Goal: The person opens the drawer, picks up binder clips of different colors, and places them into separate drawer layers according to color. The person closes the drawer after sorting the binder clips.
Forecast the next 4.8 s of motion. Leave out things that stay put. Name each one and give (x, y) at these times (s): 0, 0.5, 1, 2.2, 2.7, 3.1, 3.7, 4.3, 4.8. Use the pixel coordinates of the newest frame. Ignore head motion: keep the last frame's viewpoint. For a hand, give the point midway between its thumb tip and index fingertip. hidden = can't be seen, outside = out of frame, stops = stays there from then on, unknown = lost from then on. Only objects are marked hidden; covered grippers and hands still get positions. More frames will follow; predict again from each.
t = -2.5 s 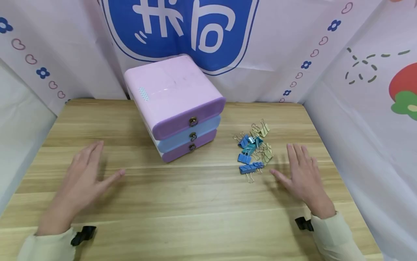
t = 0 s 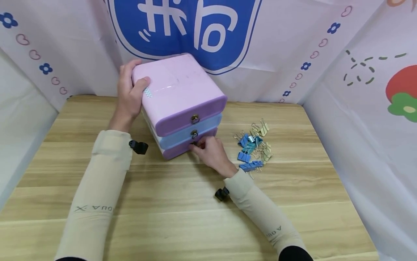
purple bottom drawer: (188, 144) (189, 144) (188, 144) (194, 152) (196, 156) stops
right hand: (188, 149) (188, 150) (186, 150) (194, 164) (199, 172) (200, 174) (203, 179) (237, 170) (243, 170)

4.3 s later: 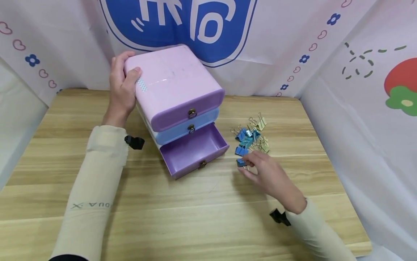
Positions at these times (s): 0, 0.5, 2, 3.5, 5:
blue binder clip: (242, 163) (243, 163) (242, 160) (211, 137) (206, 145)
right hand: (235, 166) (241, 165) (239, 158) (208, 135) (209, 142)

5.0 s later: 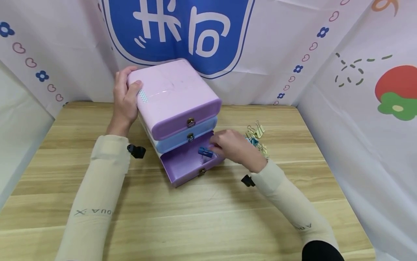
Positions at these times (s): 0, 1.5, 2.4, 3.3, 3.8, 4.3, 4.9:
small blue binder clip: hidden (253, 165) (252, 167) (239, 142) (218, 148) (201, 153) (190, 158)
right hand: (208, 149) (249, 168) (249, 166) (234, 152) (215, 147) (199, 150) (185, 157)

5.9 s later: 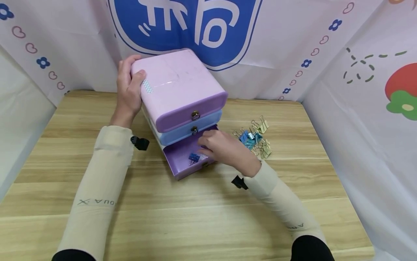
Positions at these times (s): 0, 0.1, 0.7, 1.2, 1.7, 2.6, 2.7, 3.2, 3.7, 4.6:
blue binder clip: (244, 154) (244, 154) (244, 154) (244, 154) (244, 154) (241, 158) (241, 158) (240, 161) (240, 155) (223, 138)
right hand: (195, 151) (199, 150) (227, 141) (240, 145) (241, 147) (237, 154) (238, 155) (237, 158) (236, 155) (220, 141)

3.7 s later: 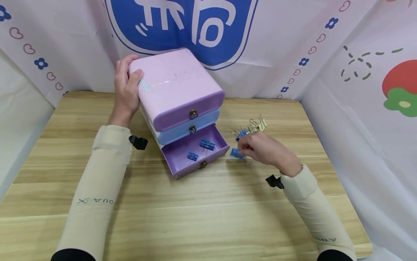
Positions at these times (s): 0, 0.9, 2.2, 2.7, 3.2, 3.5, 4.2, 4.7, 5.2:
blue binder clip: (237, 154) (220, 137) (180, 162) stops
right hand: (234, 153) (218, 140) (176, 161) (175, 158) (182, 152) (197, 149) (230, 134) (234, 130) (232, 130)

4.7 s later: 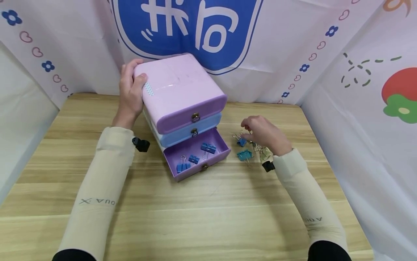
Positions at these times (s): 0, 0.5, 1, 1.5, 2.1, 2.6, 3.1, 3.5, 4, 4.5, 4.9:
blue binder clip: (242, 142) (242, 142) (242, 143) (241, 144) (241, 137) (235, 134) (224, 139) (211, 145) (198, 151) (197, 154) (198, 151)
right hand: (236, 133) (233, 134) (231, 137) (233, 138) (231, 132) (224, 130) (213, 134) (201, 140) (189, 145) (187, 151) (189, 145)

